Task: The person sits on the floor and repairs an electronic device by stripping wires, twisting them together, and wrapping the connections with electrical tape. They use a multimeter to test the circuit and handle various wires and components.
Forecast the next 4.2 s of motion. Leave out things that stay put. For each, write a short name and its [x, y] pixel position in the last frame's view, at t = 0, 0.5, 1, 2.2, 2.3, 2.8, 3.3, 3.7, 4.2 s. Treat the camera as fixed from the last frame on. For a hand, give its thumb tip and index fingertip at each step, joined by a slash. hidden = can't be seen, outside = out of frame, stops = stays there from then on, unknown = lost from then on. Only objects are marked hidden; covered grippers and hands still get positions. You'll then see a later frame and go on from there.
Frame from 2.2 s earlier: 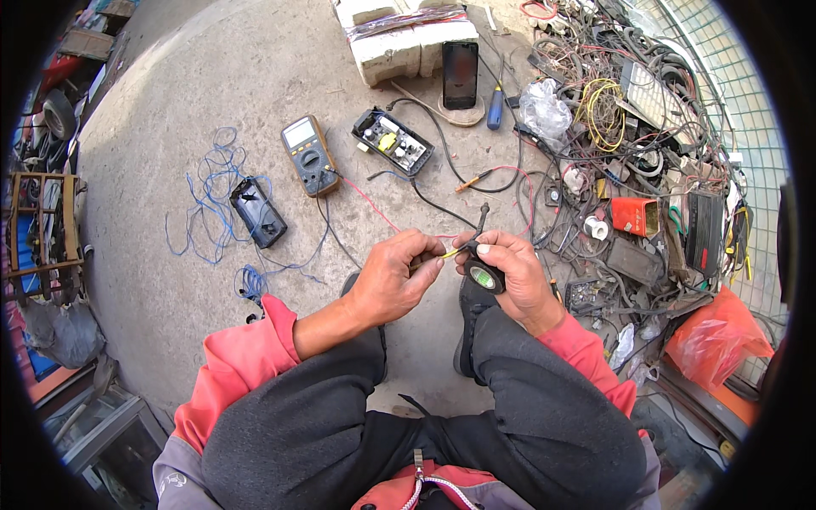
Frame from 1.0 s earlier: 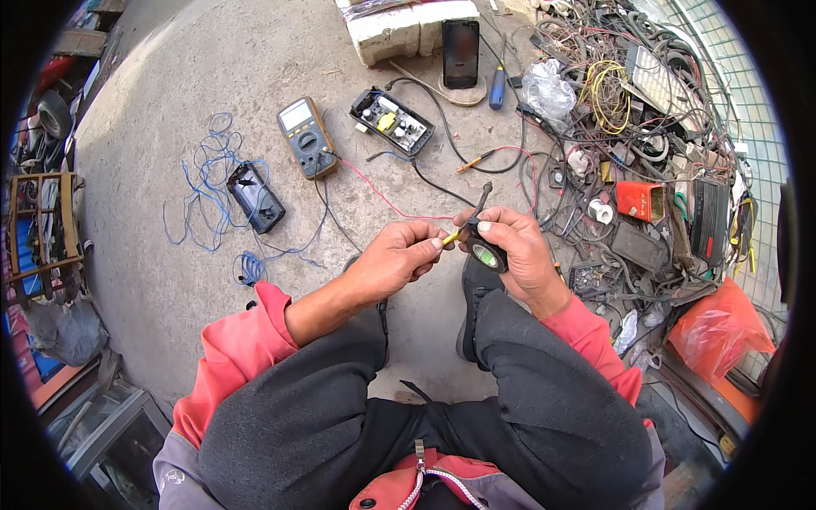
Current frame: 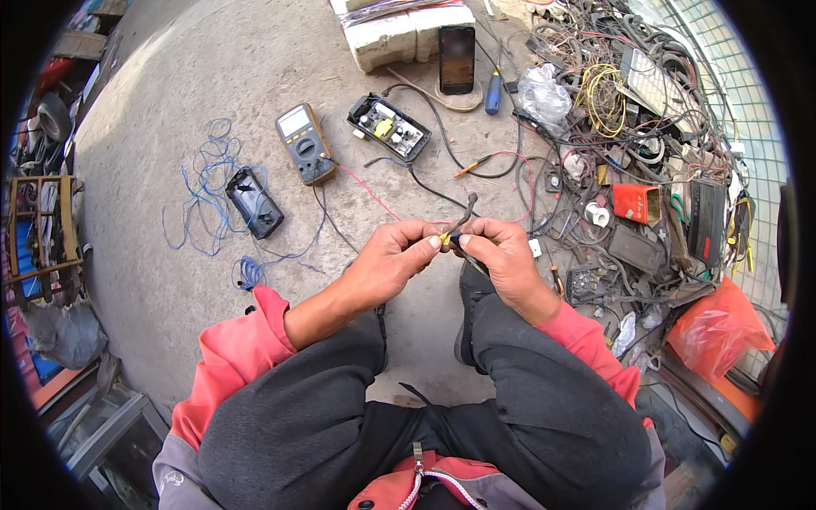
black electrical tape roll: [476, 263] [473, 261] [472, 262] [468, 262] [469, 264] [467, 263] [473, 245] [466, 223] [462, 219]
short black cable with yellow wire: [456, 228] [465, 230] [467, 230] [472, 224] [472, 224] [453, 228] [448, 243] [455, 251] [454, 251]
left hand: [442, 241]/[448, 246] [447, 246]/[448, 256] [444, 245]/[443, 258] [443, 239]/[458, 221] [441, 239]/[458, 222] [433, 235]/[444, 225] [434, 244]/[444, 238] [441, 254]/[447, 247] [446, 258]/[451, 256]
right hand: [466, 240]/[456, 241] [468, 236]/[455, 229] [472, 240]/[456, 234] [467, 228]/[458, 237] [467, 230]/[456, 238] [462, 243]/[453, 241] [471, 238]/[462, 227] [464, 262]/[462, 246] [463, 251]/[466, 241]

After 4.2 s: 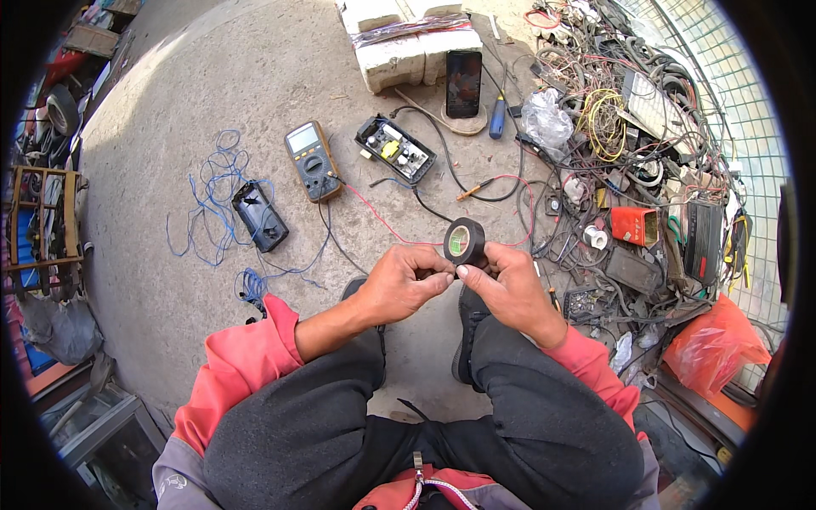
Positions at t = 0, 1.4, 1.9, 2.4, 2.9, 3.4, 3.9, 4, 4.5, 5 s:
black electrical tape roll: [464, 242] [458, 271] [465, 283] [460, 291] [449, 301] [445, 284] [434, 249] [433, 247] [436, 239] [446, 253]
short black cable with yellow wire: [455, 273] [455, 269] [461, 264] [462, 264] [462, 265] [457, 273] [452, 271] [451, 271] [450, 265] [449, 253]
left hand: [447, 279]/[452, 277] [443, 274]/[449, 262] [440, 278]/[460, 254] [442, 287]/[464, 270] [437, 288]/[457, 273] [431, 276]/[441, 263] [433, 248]/[435, 256] [430, 245]/[436, 257] [429, 246]/[438, 265] [444, 272]/[448, 241]
right hand: [464, 273]/[468, 263] [467, 276]/[465, 267] [472, 265]/[474, 262] [466, 263]/[467, 273] [463, 267]/[461, 276] [457, 274]/[457, 274] [462, 277]/[462, 269] [461, 275]/[461, 268] [461, 268]/[465, 261] [458, 256]/[463, 250]

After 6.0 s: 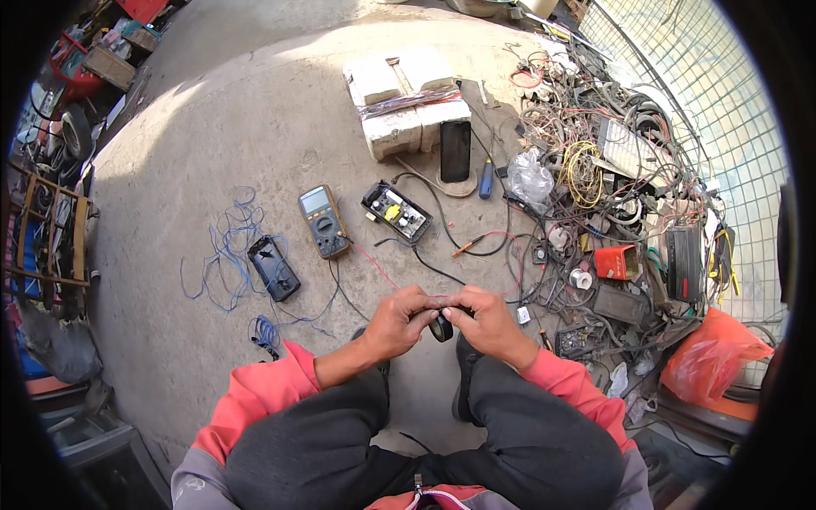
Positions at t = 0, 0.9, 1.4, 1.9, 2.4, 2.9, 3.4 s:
black electrical tape roll: [440, 326] [432, 335] [421, 304] [420, 298] [423, 296] [433, 305] [435, 322]
left hand: [433, 315]/[441, 302] [425, 322]/[441, 310] [426, 303]/[428, 302] [419, 298]/[426, 302] [422, 301]/[425, 312] [425, 295]/[420, 273] [437, 315]/[441, 303]

